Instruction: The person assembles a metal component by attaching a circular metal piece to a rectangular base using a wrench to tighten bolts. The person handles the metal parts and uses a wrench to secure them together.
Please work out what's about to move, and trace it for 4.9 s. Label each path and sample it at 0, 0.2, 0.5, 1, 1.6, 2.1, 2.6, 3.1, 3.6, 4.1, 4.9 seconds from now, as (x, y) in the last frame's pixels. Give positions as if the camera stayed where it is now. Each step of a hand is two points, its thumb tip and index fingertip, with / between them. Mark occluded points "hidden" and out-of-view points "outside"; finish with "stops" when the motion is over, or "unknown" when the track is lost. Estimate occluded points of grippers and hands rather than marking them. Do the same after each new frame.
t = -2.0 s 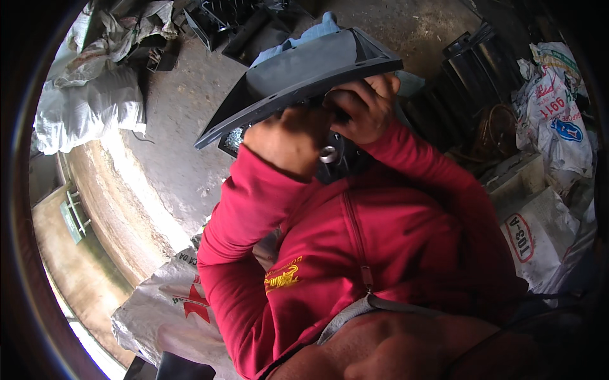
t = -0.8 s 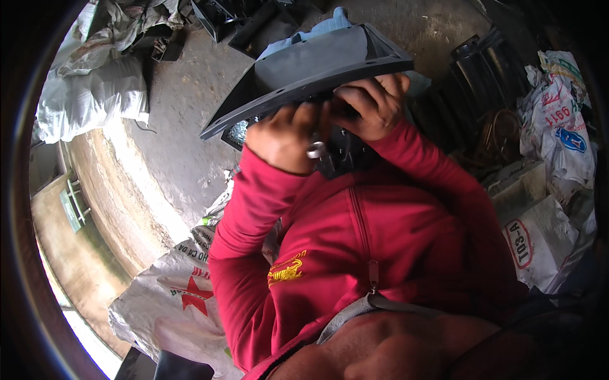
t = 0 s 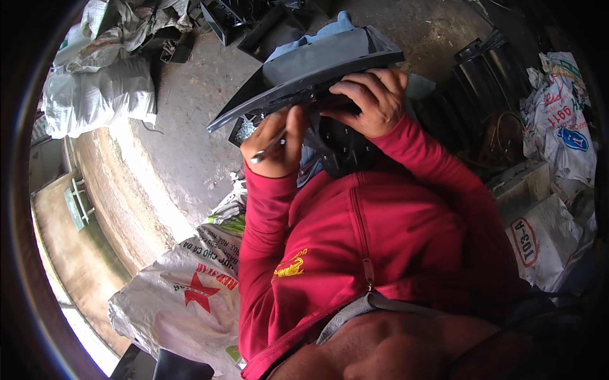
silver combination wrench: (276, 141) (334, 132) (269, 126) (295, 143) (264, 127) (330, 129) (251, 138) (320, 138) (247, 147) (282, 137) (329, 134)
left hand: (297, 114)/(295, 111) (325, 112)/(326, 102) (283, 110)/(293, 107) (310, 114)/(305, 109) (268, 111)/(283, 106) (328, 110)/(322, 106) (258, 117)/(273, 109) (321, 109)/(317, 105) (265, 119)/(273, 111) (311, 113)/(301, 104) (324, 110)/(321, 101)

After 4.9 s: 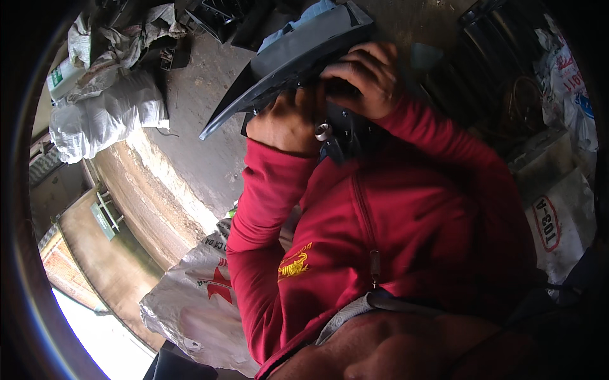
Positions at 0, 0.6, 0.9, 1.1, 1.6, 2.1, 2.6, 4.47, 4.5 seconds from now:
black curved plate assembly with bolted bracket: (297, 68) (294, 67) (296, 65) (302, 65) (316, 74) (322, 75) (337, 51) (451, 94) (451, 92)
silver combination wrench: (321, 122) (249, 132) (296, 124) (336, 98) (300, 137) (254, 172) (334, 134) (268, 114) (269, 114)
left hand: (312, 97)/(308, 88) (260, 107)/(279, 97) (301, 93)/(296, 90) (321, 85)/(311, 86) (310, 96)/(306, 93) (279, 133)/(271, 124) (329, 142)/(329, 136) (278, 120)/(280, 118) (279, 119)/(281, 117)
right hand: (325, 94)/(324, 74) (325, 92)/(327, 76) (324, 89)/(326, 74) (331, 87)/(334, 73) (333, 92)/(336, 78) (344, 85)/(350, 72) outside (457, 106)/(476, 77) (456, 105)/(474, 74)

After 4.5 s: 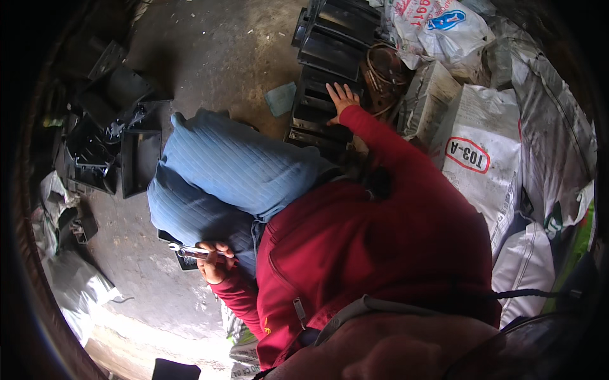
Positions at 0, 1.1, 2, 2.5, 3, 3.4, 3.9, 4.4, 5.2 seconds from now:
black curved plate assembly with bolted bracket: (322, 112) hidden hidden hidden hidden hidden (348, 116) (348, 116) hidden
silver combination wrench: (198, 251) (225, 299) (263, 240) stops
black rectangular slotted base plate: hidden (216, 211) (192, 197) (207, 208) (217, 209) (210, 211) (217, 209) (235, 218) (225, 210)
black bracket with round slotted disc: hidden hidden hidden hidden hidden hidden hidden (222, 234) (186, 174)
left hand: (208, 251)/(208, 247) (227, 292)/(236, 282) (239, 302)/(229, 298) outside outside outside outside (241, 223)/(217, 176) (210, 237)/(157, 227)
right hand: (332, 123)/(332, 85) (229, 211)/(175, 218) (215, 209)/(163, 212) (212, 209)/(162, 213) (213, 210)/(164, 214) (214, 207)/(153, 189) (236, 202)/(169, 161) (245, 195)/(189, 140) (253, 171)/(201, 135)

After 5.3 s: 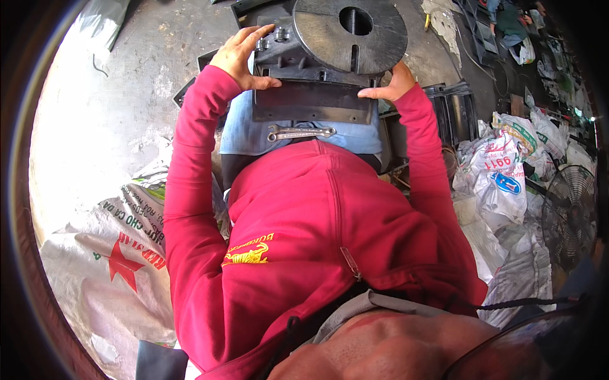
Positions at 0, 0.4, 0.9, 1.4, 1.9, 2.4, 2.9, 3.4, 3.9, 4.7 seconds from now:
black rectangular slotted base plate: (312, 85) (314, 85) (310, 83) (310, 87) (309, 85) (311, 85) (314, 86) (323, 79) (341, 87) (350, 92)
black bracket with round slotted disc: (341, 40) (336, 39) (334, 38) (326, 37) (343, 39) (350, 37) (352, 40) (386, 71) (422, 105) (435, 120)
left hand: (274, 82)/(273, 25) (266, 78)/(247, 39) (339, 111)/(337, 106) (295, 98)/(298, 86) (240, 88)/(243, 83) (254, 88)/(251, 71) (251, 88)/(245, 72) (196, 104)/(192, 105) (203, 109)/(202, 110) (203, 99)/(209, 99)
right hand: (359, 95)/(373, 44) (358, 93)/(373, 43) (356, 91)/(371, 42) (356, 93)/(369, 40) (360, 92)/(370, 44) (362, 92)/(371, 49) (365, 95)/(368, 52) (404, 85)/(405, 57) (429, 76)/(423, 62) (447, 78)/(439, 67)

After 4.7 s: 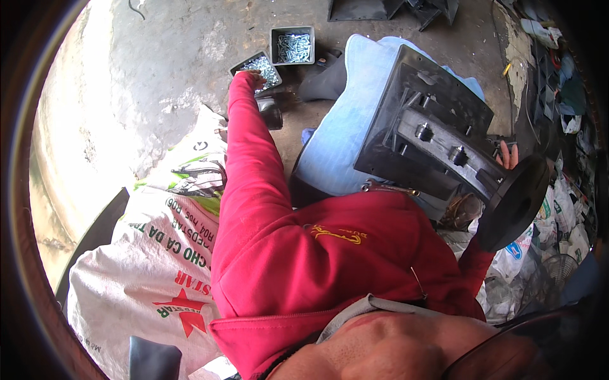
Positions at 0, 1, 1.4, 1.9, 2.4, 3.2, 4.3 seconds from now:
black rectangular slotted base plate: (423, 123) (424, 123) (425, 132) (421, 132) (422, 128) (423, 161) (423, 161)
black bracket with round slotted disc: (487, 185) (491, 190) (486, 207) (479, 205) (480, 192) (457, 124) (457, 124)
left hand: (256, 71)/(262, 73) (290, 49)/(283, 49) (288, 51)/(286, 55) (284, 52)/(285, 57) (286, 55)/(280, 57) (414, 203)/(414, 191) (390, 190)/(399, 183)
right hand: (515, 159)/(511, 141) (510, 160)/(509, 141) (511, 175)/(512, 153) (506, 171)/(509, 150) (534, 209)/(524, 205) (416, 169)/(384, 171) (416, 167)/(385, 160)

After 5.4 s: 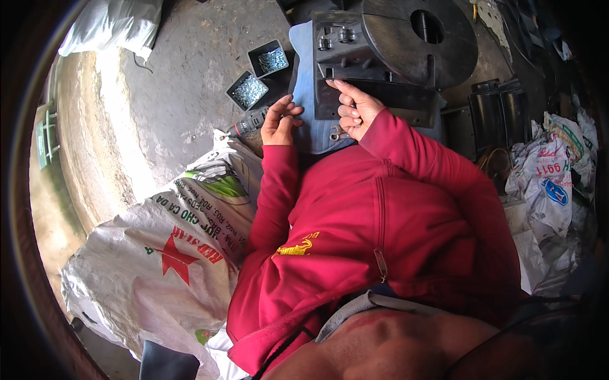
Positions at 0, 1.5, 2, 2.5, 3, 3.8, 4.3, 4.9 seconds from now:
black rectangular slotted base plate: (371, 85) (372, 87) (380, 94) (393, 99) (405, 94) stops
black bracket with round slotted disc: (407, 46) (404, 48) (393, 50) (370, 46) (358, 41) stops
left hand: (288, 116)/(287, 97) (298, 94)/(299, 85) (321, 75)/(318, 66) (317, 79)/(314, 71) stops
right hand: (338, 81)/(328, 84) (345, 73)/(341, 85) (341, 76)/(344, 91) (332, 83)/(342, 97) (331, 75)/(341, 102) stops

